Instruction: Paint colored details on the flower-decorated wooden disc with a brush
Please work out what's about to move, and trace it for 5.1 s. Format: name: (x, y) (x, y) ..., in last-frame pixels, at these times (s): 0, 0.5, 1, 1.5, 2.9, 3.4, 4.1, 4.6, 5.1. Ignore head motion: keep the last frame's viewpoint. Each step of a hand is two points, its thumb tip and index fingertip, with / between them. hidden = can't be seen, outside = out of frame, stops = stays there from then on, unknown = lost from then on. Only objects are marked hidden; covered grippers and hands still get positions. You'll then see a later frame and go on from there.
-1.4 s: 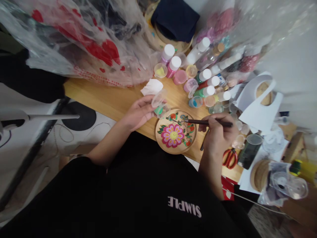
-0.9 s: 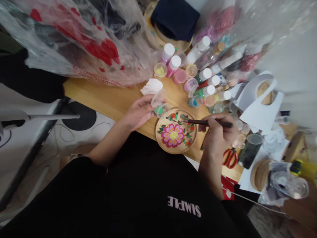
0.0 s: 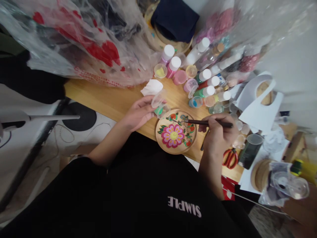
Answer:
dark-handled palette knife: (207, 122) (208, 122) (212, 122) (207, 120) (214, 139) (218, 147) (216, 145) (216, 142) (223, 135)
clear lidded cup of green paint: (159, 109) (159, 109) (159, 109) (161, 110) (158, 111) (149, 118) (162, 96) (169, 94) (162, 101)
flower-decorated wooden disc: (176, 132) (176, 132) (176, 132) (176, 132) (176, 132) (179, 136) (179, 134) (182, 132) (189, 130)
left hand: (159, 105)/(162, 102) (159, 106)/(161, 103) (159, 106)/(161, 102) (160, 104)/(160, 101) (157, 102)/(156, 102) (146, 110)/(147, 116) (162, 88)/(165, 93) (168, 85)/(170, 93) (165, 92)/(165, 95)
right hand: (208, 118)/(208, 122) (208, 118)/(208, 121) (214, 118)/(214, 121) (214, 118)/(213, 117) (222, 147)/(218, 141) (230, 158)/(222, 153) (229, 157)/(219, 151) (227, 151)/(219, 145) (239, 145)/(230, 139)

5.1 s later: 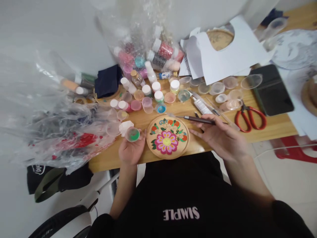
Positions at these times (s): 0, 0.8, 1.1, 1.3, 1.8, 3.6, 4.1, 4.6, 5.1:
dark-handled palette knife: (195, 119) (198, 129) (198, 123) (195, 117) (176, 121) (141, 152) (142, 148) (136, 146) (144, 121)
clear lidded cup of green paint: (133, 135) (131, 140) (134, 144) (135, 151) (131, 156) (130, 162) (135, 157) (131, 153) (136, 133)
left hand: (128, 130)/(132, 130) (126, 139)/(129, 135) (127, 145)/(131, 139) (128, 151)/(133, 145) (122, 155)/(131, 147) (119, 154)/(136, 147) (125, 151)/(141, 144) (123, 146)/(137, 140) (126, 125)/(146, 123)
right hand: (215, 117)/(205, 117) (216, 126)/(205, 126) (214, 121)/(208, 122) (212, 117)/(205, 116) (182, 122)/(177, 119) unknown

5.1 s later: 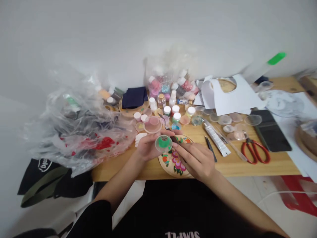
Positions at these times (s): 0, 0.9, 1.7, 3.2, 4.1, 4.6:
dark-handled palette knife: (171, 134) (192, 155) (197, 152) (190, 154) (192, 152) (196, 153)
clear lidded cup of green paint: (163, 143) (166, 133) (164, 130) (166, 131) stops
left hand: (159, 135)/(172, 136) (158, 129)/(166, 127) (157, 126)/(162, 124) (157, 128)/(164, 125) stops
right hand: (181, 152)/(173, 144) (198, 160)/(189, 159) (195, 155)/(189, 151) (189, 157)/(185, 155) (194, 156)/(187, 154) (198, 156)/(189, 152)

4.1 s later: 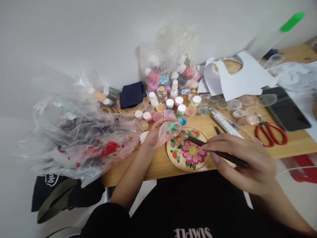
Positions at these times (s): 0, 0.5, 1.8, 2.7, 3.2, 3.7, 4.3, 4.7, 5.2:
dark-handled palette knife: (209, 147) (214, 148) (224, 140) (227, 144) (226, 143) (224, 144) (224, 143) stops
clear lidded cup of green paint: (173, 128) (175, 129) (181, 130) (176, 129) stops
left hand: (166, 126)/(172, 120) (165, 126)/(171, 121) (177, 128)/(179, 122) (174, 125)/(176, 122) (173, 125)/(176, 122) (173, 120)/(176, 122) stops
right hand: (211, 151)/(204, 151) (215, 151)/(207, 148) (234, 141)/(232, 139) (229, 145)/(229, 142) (226, 145)/(223, 142) (225, 145)/(220, 142) stops

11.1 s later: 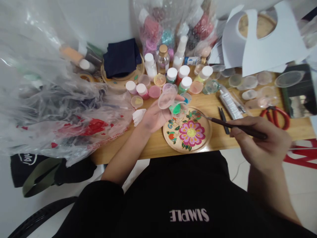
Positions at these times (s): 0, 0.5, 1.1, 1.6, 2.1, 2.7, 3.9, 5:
dark-handled palette knife: (230, 126) (232, 126) (231, 126) (234, 125) (232, 130) (230, 130) (231, 128) (237, 124)
right hand: (232, 127)/(226, 124) (232, 128)/(228, 125) (232, 128)/(228, 124) (235, 127)/(232, 122) (238, 135)/(232, 128) (234, 132)/(234, 129) (234, 128)/(237, 124) (241, 126)/(241, 122)

